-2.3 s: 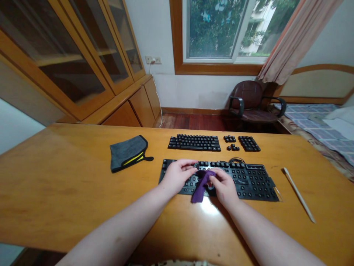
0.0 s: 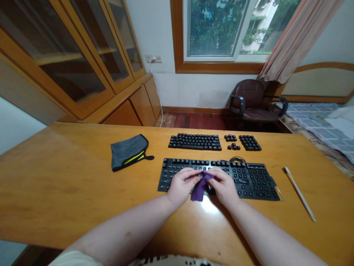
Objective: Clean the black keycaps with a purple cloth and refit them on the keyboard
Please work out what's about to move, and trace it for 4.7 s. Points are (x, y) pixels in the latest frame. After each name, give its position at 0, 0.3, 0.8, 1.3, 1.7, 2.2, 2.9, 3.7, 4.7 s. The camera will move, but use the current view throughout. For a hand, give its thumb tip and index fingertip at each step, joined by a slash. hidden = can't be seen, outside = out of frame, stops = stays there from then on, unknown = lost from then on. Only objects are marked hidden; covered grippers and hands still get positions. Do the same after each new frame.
left hand: (199, 178)/(202, 172) (203, 183)/(200, 175) (200, 180)/(198, 175) (200, 181)/(201, 178) (199, 180)/(201, 178) (200, 180)/(201, 178) (199, 182)/(203, 181) (199, 183)/(204, 182) (197, 178)/(201, 173)
right hand: (208, 177)/(204, 175) (206, 180)/(203, 179) (208, 176)/(204, 171) (203, 183)/(202, 178) (207, 179)/(205, 180) (207, 179)/(204, 179) (202, 184)/(204, 181) (202, 183)/(205, 183) (204, 181)/(204, 181)

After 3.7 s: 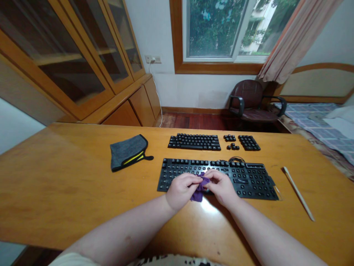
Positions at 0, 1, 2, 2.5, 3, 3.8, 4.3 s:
black keycap: hidden (199, 175) (168, 162) hidden hidden hidden hidden
left hand: (198, 183)/(203, 182) (196, 178)/(200, 173) (168, 159)/(170, 160) (170, 162)/(172, 160) (170, 163)/(171, 163) stops

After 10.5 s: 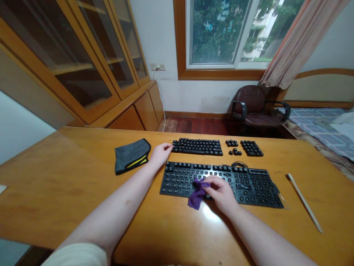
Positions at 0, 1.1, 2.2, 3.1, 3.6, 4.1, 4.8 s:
black keycap: (175, 142) (178, 133) (197, 180) (201, 186) (200, 186) (201, 186) (200, 183)
left hand: (171, 148)/(173, 148) (179, 132)/(180, 132) (197, 184)/(195, 178) (199, 189)/(200, 185) (199, 189)/(199, 185) (199, 189)/(200, 185) (197, 185)/(201, 179)

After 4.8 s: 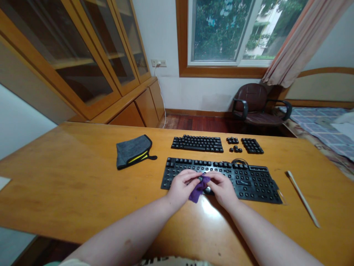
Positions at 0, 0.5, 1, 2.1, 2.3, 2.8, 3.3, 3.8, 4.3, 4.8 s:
left hand: (198, 180)/(202, 175) (199, 182)/(201, 174) (199, 184)/(201, 180) (200, 184)/(200, 180) (200, 185)/(200, 179) (200, 187)/(207, 185) (199, 186)/(203, 176) (198, 187)/(204, 178) (199, 182)/(200, 181) (201, 183)/(199, 177)
right hand: (205, 180)/(203, 179) (207, 178)/(204, 177) (202, 185)/(201, 182) (206, 182)/(204, 182) (206, 182)/(203, 180) (202, 189)/(205, 184) (204, 184)/(204, 184) (203, 186)/(205, 186) (206, 180)/(205, 179) (205, 183)/(203, 181)

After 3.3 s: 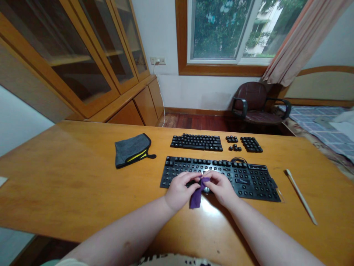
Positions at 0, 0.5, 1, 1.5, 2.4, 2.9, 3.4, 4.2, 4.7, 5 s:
purple cloth: (198, 193) (198, 194) (199, 188) (198, 187) stops
black keycap: hidden hidden (200, 179) (199, 178) (187, 167) (172, 161) hidden hidden hidden hidden
left hand: (198, 184)/(202, 175) (197, 185)/(203, 176) (198, 181)/(200, 179) (200, 182)/(198, 176) (187, 169)/(188, 164) (172, 159)/(175, 157) (175, 162)/(177, 159) (176, 163)/(177, 161) (178, 165)/(177, 165) (176, 163)/(170, 152)

